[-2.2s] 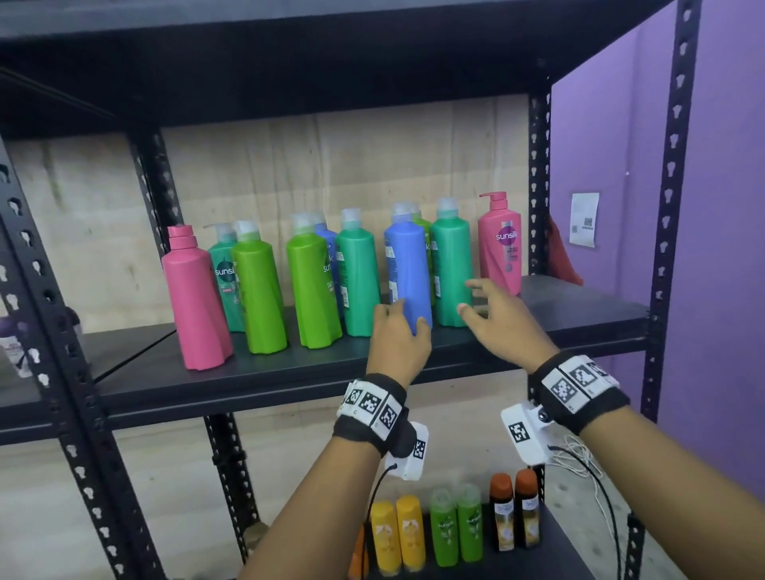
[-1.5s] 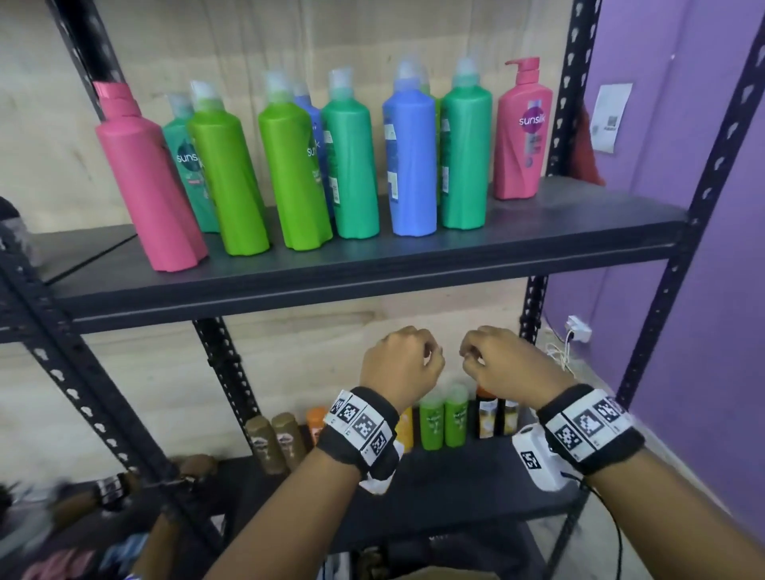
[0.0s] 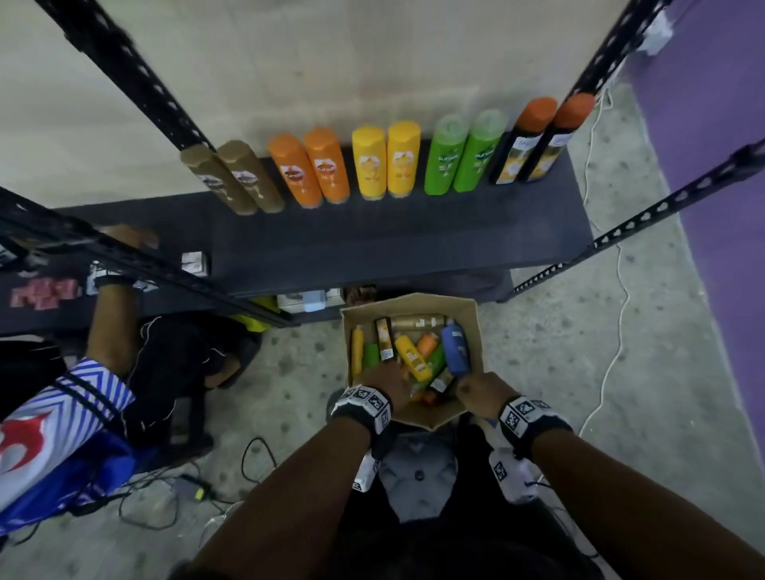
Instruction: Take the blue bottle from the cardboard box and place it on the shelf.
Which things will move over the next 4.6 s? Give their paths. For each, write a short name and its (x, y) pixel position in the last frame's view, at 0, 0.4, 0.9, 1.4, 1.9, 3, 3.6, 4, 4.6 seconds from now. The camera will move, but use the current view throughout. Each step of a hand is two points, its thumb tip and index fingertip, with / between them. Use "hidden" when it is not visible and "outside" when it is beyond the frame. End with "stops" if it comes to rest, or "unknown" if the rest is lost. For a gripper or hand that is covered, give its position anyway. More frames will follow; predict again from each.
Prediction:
blue pump bottle: (454, 348) (454, 348) (454, 348) (453, 336) (446, 342) (421, 360) (434, 372) (447, 385) (469, 400)
right hand: (460, 388)/(467, 402) (434, 391)/(432, 389) (451, 364)/(452, 373) (445, 350)/(458, 341) (447, 340)/(460, 338) (424, 360)/(417, 359) (439, 359)/(433, 361) (452, 368)/(447, 370) (475, 380)/(469, 379)

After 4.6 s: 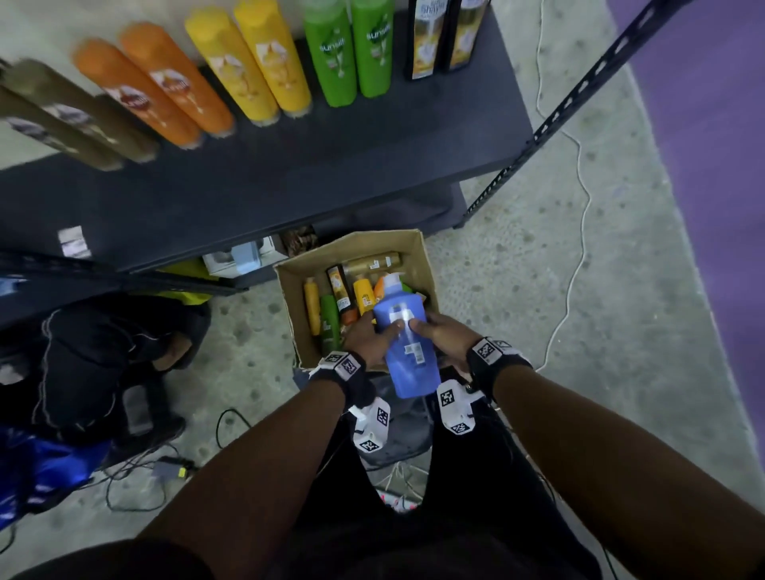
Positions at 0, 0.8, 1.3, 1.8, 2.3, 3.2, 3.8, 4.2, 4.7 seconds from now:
blue pump bottle: (406, 342) (435, 262) (515, 109) outside hidden hidden hidden hidden hidden
left hand: (402, 320)/(391, 311) (436, 241)/(423, 218) (549, 72)/outside unknown
right hand: (408, 320)/(405, 320) (453, 241)/(445, 234) (583, 70)/(575, 40) unknown

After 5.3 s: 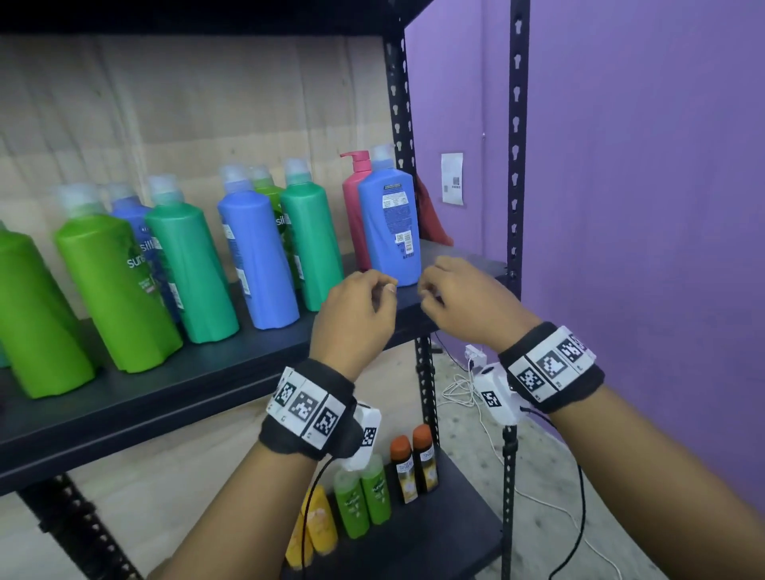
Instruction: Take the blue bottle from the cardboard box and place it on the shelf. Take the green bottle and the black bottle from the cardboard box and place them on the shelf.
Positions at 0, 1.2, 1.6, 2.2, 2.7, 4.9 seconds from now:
left hand: (390, 285)/(396, 285) outside outside outside outside outside
right hand: (425, 292)/(428, 296) outside outside outside outside outside

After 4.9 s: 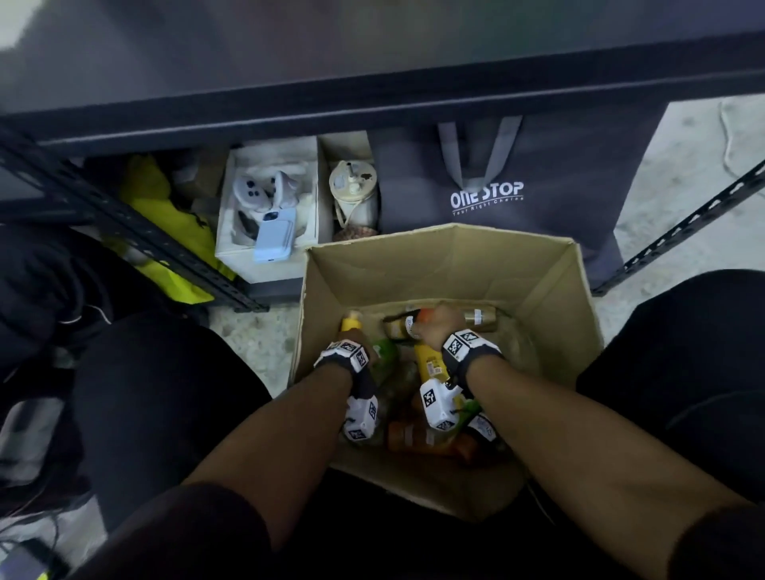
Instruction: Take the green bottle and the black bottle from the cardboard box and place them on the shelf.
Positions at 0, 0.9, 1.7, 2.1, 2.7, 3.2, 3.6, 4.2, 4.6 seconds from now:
green shampoo bottle: (382, 356) (357, 313) (184, 64) outside outside outside outside outside outside
black bottle with orange cap: (409, 325) (409, 298) (313, 10) outside outside outside outside outside outside
left hand: (374, 355)/(358, 342) (357, 279)/(327, 260) outside outside outside outside (97, 9)/outside outside (73, 9)/outside
right hand: (406, 320)/(424, 332) (394, 261)/(423, 266) outside unknown

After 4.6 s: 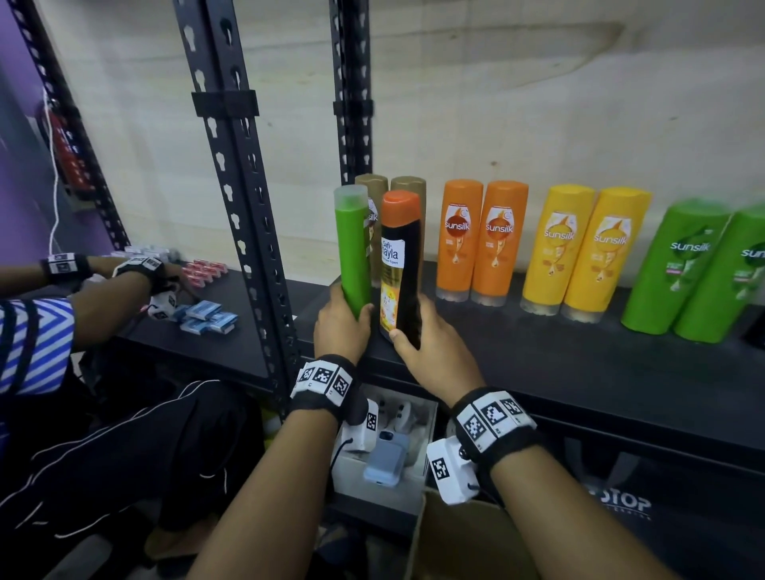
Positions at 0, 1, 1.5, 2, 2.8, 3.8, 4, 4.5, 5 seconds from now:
left hand: (369, 304)/(347, 288) (435, 366)/(435, 366) (501, 528)/(480, 522) outside outside unknown
right hand: (395, 331)/(412, 291) (474, 428)/(474, 426) (564, 551)/(572, 576) outside outside unknown

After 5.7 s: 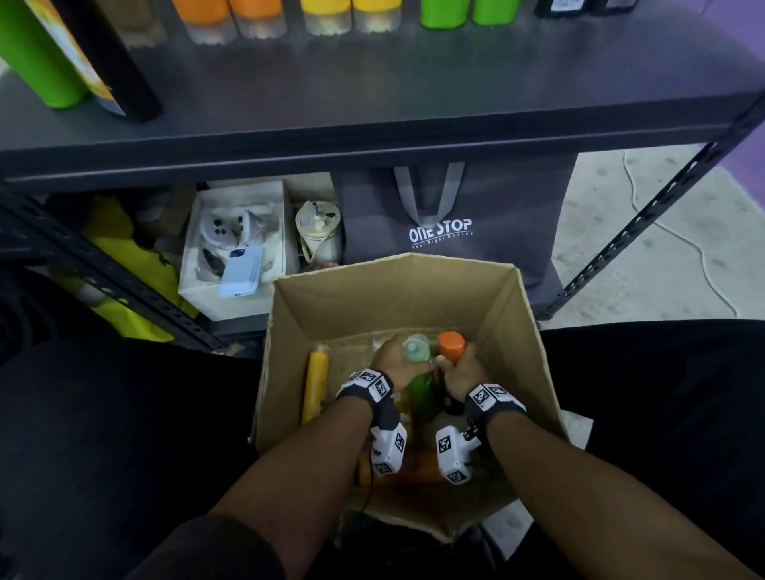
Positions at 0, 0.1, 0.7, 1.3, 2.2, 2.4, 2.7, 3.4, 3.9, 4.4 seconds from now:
green shampoo bottle: (421, 379) (413, 375) (346, 340) (290, 278) outside outside outside outside outside outside
black bottle with orange cap: (452, 372) (444, 367) (383, 335) (351, 259) outside outside outside outside outside outside
left hand: (430, 366)/(420, 352) (419, 362)/(414, 352) (357, 321)/(340, 307) (312, 239)/(294, 231) outside outside outside (218, 41)/(182, 8) (222, 43)/(181, 19) (205, 8)/outside
right hand: (439, 358)/(460, 347) (433, 351)/(452, 346) (367, 314)/(385, 314) (336, 231)/(362, 236) outside outside outside (253, 21)/outside (270, 77)/(283, 1) (243, 52)/outside

